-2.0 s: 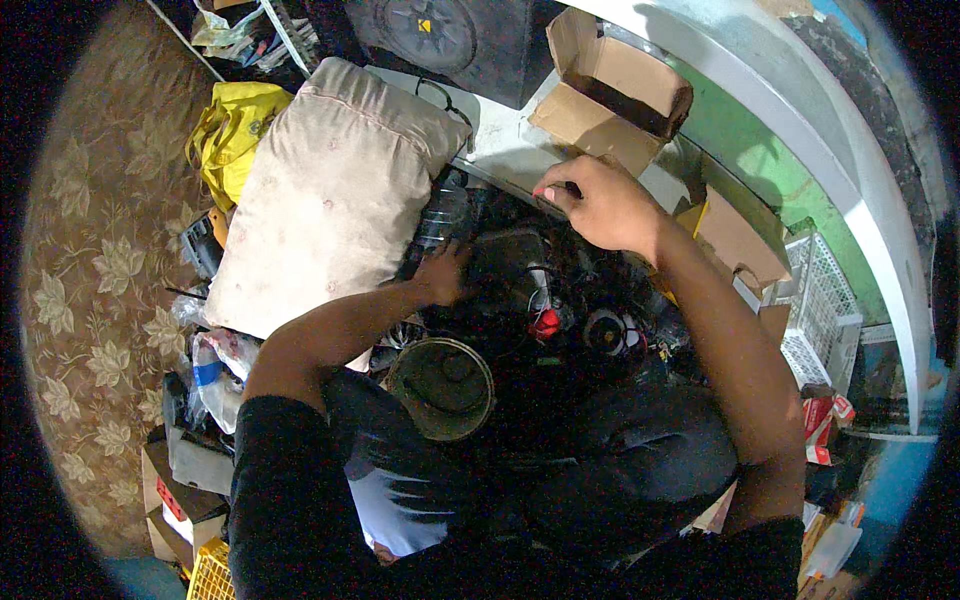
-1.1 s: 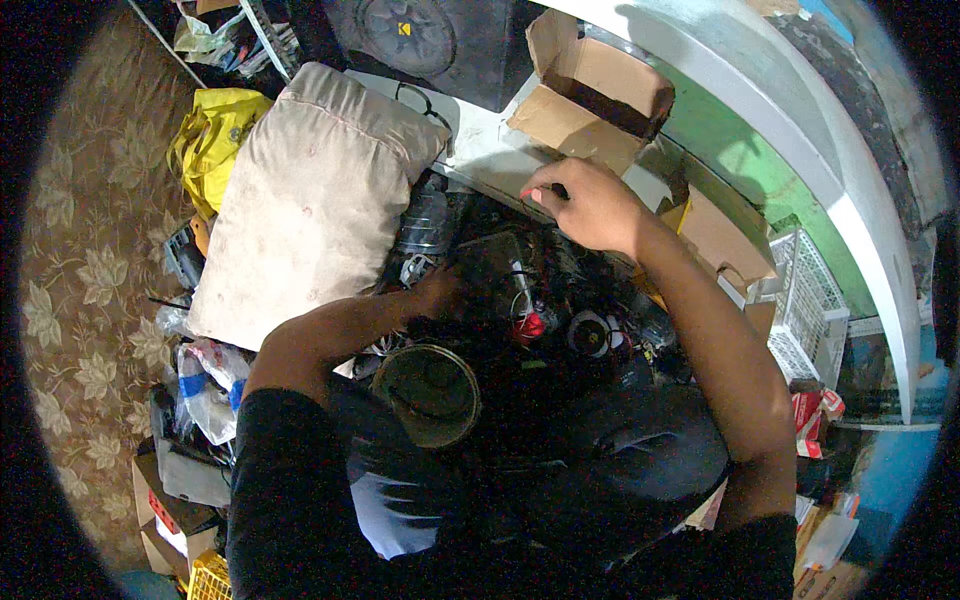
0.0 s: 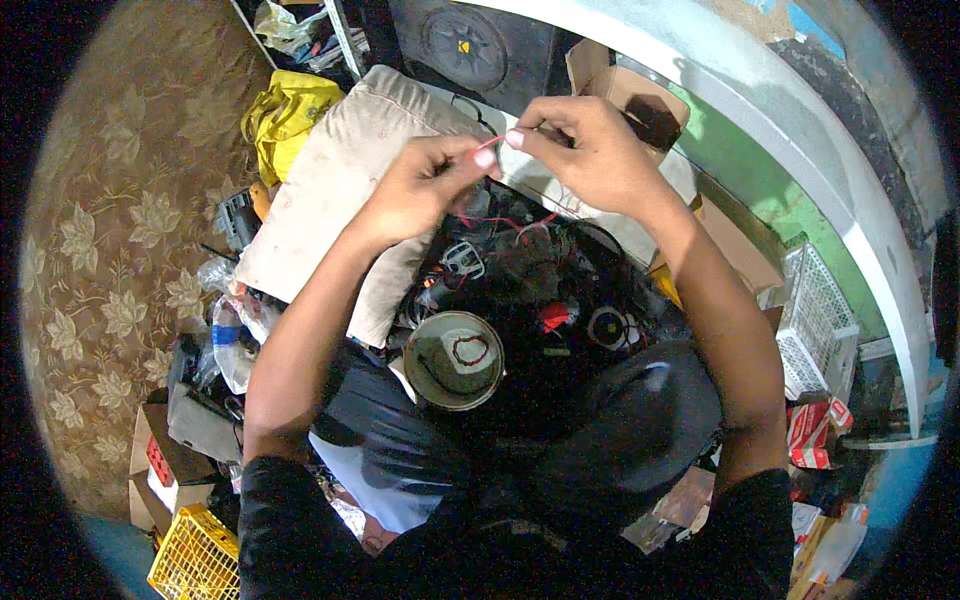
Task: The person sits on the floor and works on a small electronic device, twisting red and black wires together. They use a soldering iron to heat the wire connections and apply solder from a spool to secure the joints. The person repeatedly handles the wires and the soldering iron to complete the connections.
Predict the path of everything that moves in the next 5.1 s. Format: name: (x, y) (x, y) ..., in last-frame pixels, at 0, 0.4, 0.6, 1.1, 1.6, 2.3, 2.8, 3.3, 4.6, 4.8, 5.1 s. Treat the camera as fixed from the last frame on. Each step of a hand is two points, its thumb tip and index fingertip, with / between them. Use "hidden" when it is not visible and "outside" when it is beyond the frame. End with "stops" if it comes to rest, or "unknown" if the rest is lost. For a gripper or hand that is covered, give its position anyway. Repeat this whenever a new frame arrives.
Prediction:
thin red wire: (497, 141) (425, 109) (493, 167) (439, 84) (525, 156) (467, 117) (496, 130) (497, 83) (486, 105) (486, 106) (497, 101)
left hand: (484, 155)/(488, 167) (331, 111)/(341, 106) (459, 151)/(451, 117) (345, 106)/(355, 116) (508, 156)/(515, 164) (414, 126)/(412, 127) (462, 133)/(474, 131) (467, 127)/(476, 128) (454, 120)/(467, 132) (457, 119)/(463, 121) (474, 127)/(477, 128)
right hand: (514, 142)/(524, 142) (544, 141)/(550, 140) (517, 168)/(523, 164) (584, 133)/(586, 136) (534, 159)/(539, 154) (575, 128)/(572, 133) (541, 135)/(527, 147) (560, 100)/(550, 104) (501, 145)/(504, 143) stops

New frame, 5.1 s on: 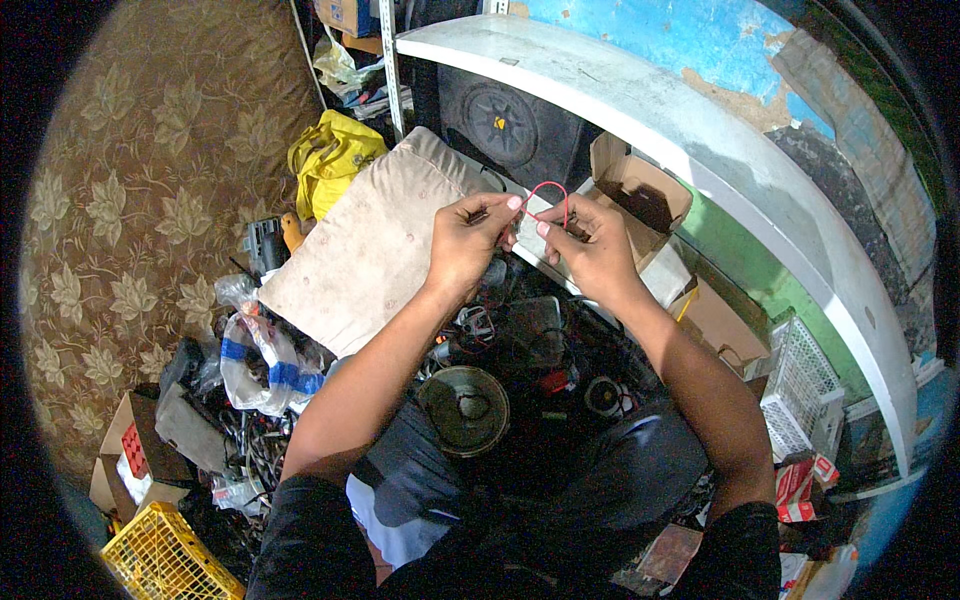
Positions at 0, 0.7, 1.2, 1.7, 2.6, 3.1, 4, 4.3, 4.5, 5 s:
thin red wire: (540, 186) (542, 194) (499, 194) (550, 217) (541, 221) (539, 224) (539, 214) (564, 222) (501, 306) (546, 246)
left hand: (520, 205)/(520, 206) (533, 225)/(532, 234) (495, 196)/(491, 204) (533, 229)/(524, 230) (518, 215)/(517, 220) (530, 215)/(535, 227) (510, 221)/(502, 231) (441, 246)/(436, 256) (473, 258)/(472, 258) (480, 307)/(476, 293)
right hand: (540, 229)/(540, 225) (554, 219)/(553, 216) (520, 257)/(518, 260) (572, 209)/(572, 199) (561, 219)/(563, 212) (566, 207)/(554, 211) (570, 215)/(562, 215) (727, 201)/(721, 199) (656, 292)/(655, 254) (602, 197)/(590, 221)

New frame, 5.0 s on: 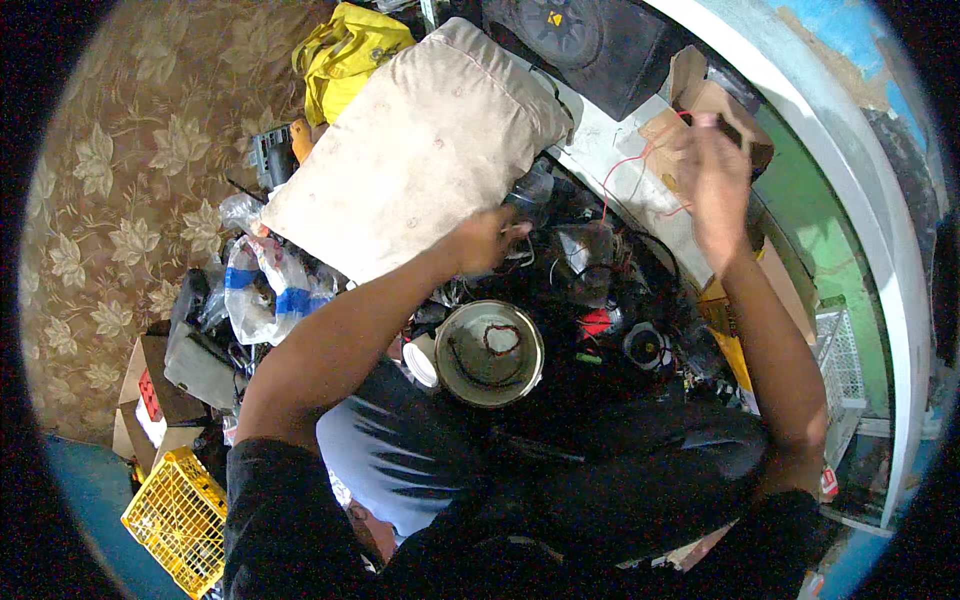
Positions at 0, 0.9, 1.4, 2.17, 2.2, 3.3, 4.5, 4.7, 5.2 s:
thin red wire: (615, 172) (605, 231) (562, 189) (630, 167) (630, 169) (588, 185) (635, 113) (648, 118) (617, 128)
small grey cylindrical motor: (472, 270) (474, 253) (506, 240) (612, 246) (613, 248) (539, 167) (573, 186) (577, 187) (586, 201)
thin grey wire: hidden hidden hidden (556, 274) (560, 278) (592, 252) (588, 245) (586, 251) (587, 258)
left hand: (521, 233)/(517, 213) (493, 266)/(492, 233) (541, 209)/(520, 187) (586, 204)/(595, 196) (594, 214)/(604, 205) (534, 121)/(565, 137) (556, 144)/(574, 170) (559, 151)/(582, 162) (573, 159)/(574, 144)
right hand: (695, 126)/(673, 152) (633, 247)/(637, 227) (600, 208)/(607, 203) (654, 125)/(659, 142) (655, 123)/(659, 139) (621, 221)/(609, 195) (672, 186)/(670, 195) (674, 176)/(662, 176) (653, 155)/(666, 156)

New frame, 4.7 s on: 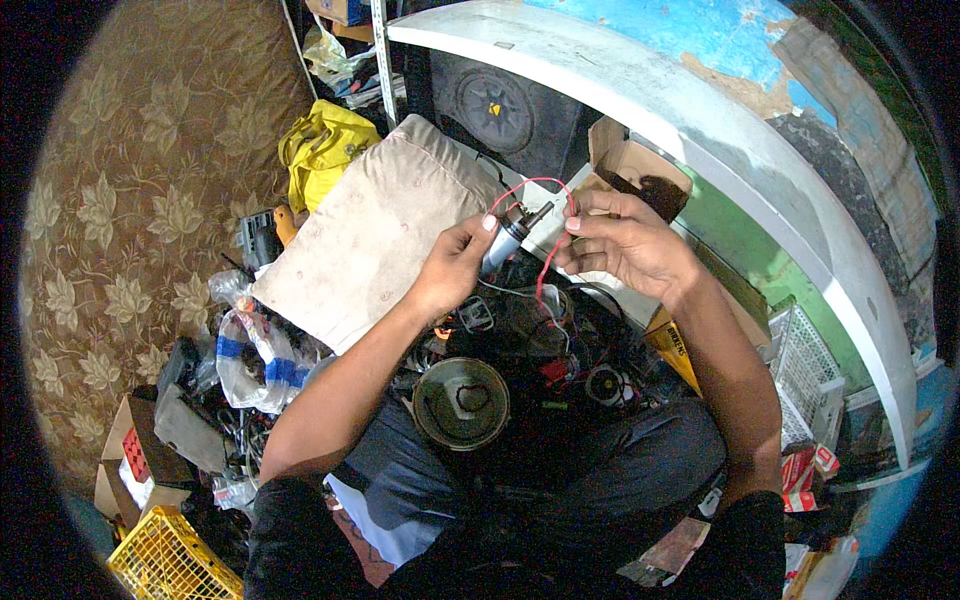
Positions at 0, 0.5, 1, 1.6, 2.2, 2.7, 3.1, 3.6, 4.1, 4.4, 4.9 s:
thin red wire: (555, 184) (533, 196) (522, 210) (519, 179) (530, 140) (526, 127) (478, 198) (462, 233) (488, 279) (509, 353) (473, 189)
small grey cylindrical motor: (506, 242) (511, 249) (510, 248) (511, 244) (470, 229) (468, 203) (310, 185) (212, 268) (181, 305) (201, 229) (439, 190)
thin grey wire: (525, 294) (526, 298) (563, 289) hidden hidden (510, 222) (478, 200) (462, 234) (467, 233) (471, 232) (478, 230)
left hand: (494, 220)/(515, 228) (505, 225)/(506, 214) (497, 223)/(498, 223) (481, 216)/(499, 222) (458, 200)/(453, 188) (453, 178)/(438, 156) (299, 165)/(279, 169) (211, 246)/(199, 265) (167, 290)/(163, 303) (202, 215)/(183, 217) (422, 174)/(403, 138)
right hand: (574, 222)/(568, 224) (558, 210)/(568, 209) (537, 231)/(548, 232) (498, 273)/(505, 253) (599, 184)/(593, 190) (532, 247)/(529, 246) (611, 240)/(614, 254) (689, 248)/(707, 251) (727, 263)/(731, 278) (665, 369)/(651, 350) (478, 241)/(482, 212)

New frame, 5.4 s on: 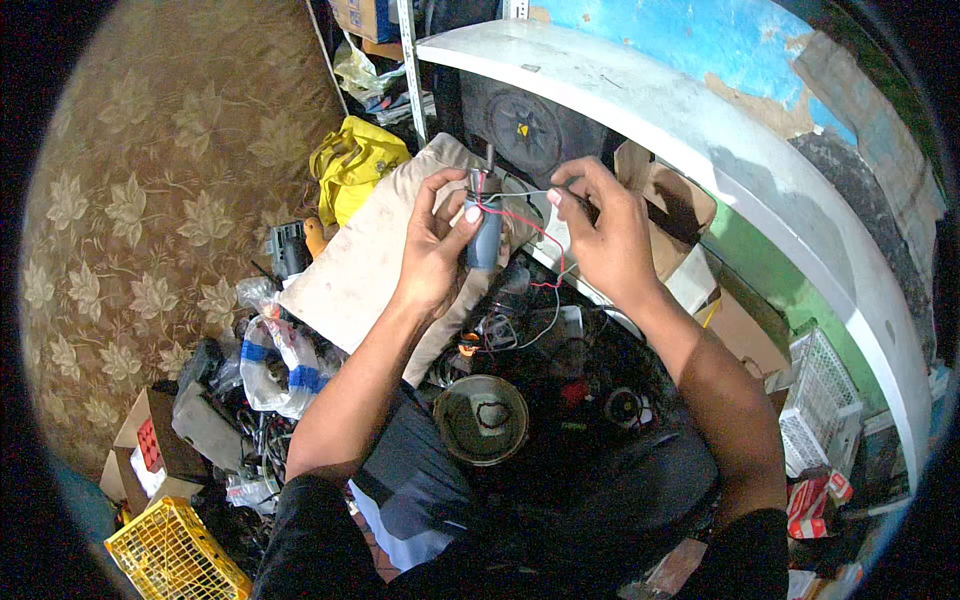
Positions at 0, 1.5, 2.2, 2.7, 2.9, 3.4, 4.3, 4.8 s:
thin red wire: (540, 232) (551, 215) (523, 199) (464, 235) (467, 249) (478, 236) (445, 268) (482, 298)
small grey cylindrical motor: (483, 225) (512, 257) (480, 233) (404, 205) (400, 206) (325, 208) (252, 266) (225, 282)
thin grey wire: (533, 195) (561, 250) (516, 223) (468, 247) (475, 261) (496, 291) (464, 333) (480, 314)
left hand: (480, 212)/(462, 174) (518, 242)/(513, 198) (483, 212)/(464, 185) (390, 179)/(374, 174) (384, 180)/(363, 176) (312, 191)/(295, 197) (236, 253)/(223, 264) (214, 268)/(205, 279)
right hand: (554, 196)/(557, 193) (566, 203)/(546, 215) (551, 240)/(547, 226) (504, 312)/(493, 310) (526, 301)/(512, 312) (581, 356)/(578, 317) (598, 361)/(583, 310) (626, 337)/(625, 273)

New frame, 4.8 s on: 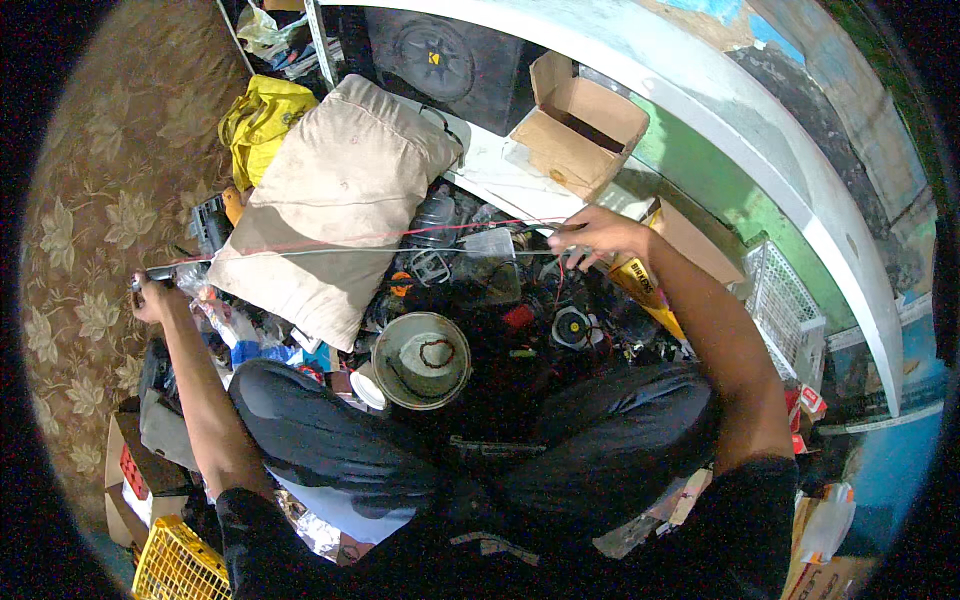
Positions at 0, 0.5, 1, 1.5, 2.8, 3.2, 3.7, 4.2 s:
thin red wire: (398, 234) (392, 290) (440, 250) (410, 231) (403, 223) (409, 136) (392, 104) (348, 248)
small grey cylindrical motor: (153, 280) (158, 254) (365, 227) (365, 225) (347, 196) (351, 197) (234, 202) (189, 260)
thin grey wire: (398, 250) (430, 284) (462, 269) (470, 265) hidden hidden hidden hidden
left hand: (140, 270)/(134, 285) (149, 232)/(139, 239) (375, 180)/(373, 172) (379, 171)/(388, 173) (347, 138)/(353, 123) (353, 137)/(358, 120) (208, 168)/(206, 162) (164, 240)/(168, 232)
right hand: (557, 253)/(547, 187) (557, 252)/(569, 246) (506, 254)/(495, 246) (511, 249)/(505, 242) (478, 238)/(473, 216) (465, 145)/(465, 172) (619, 114)/(631, 123) (619, 209)/(617, 210)

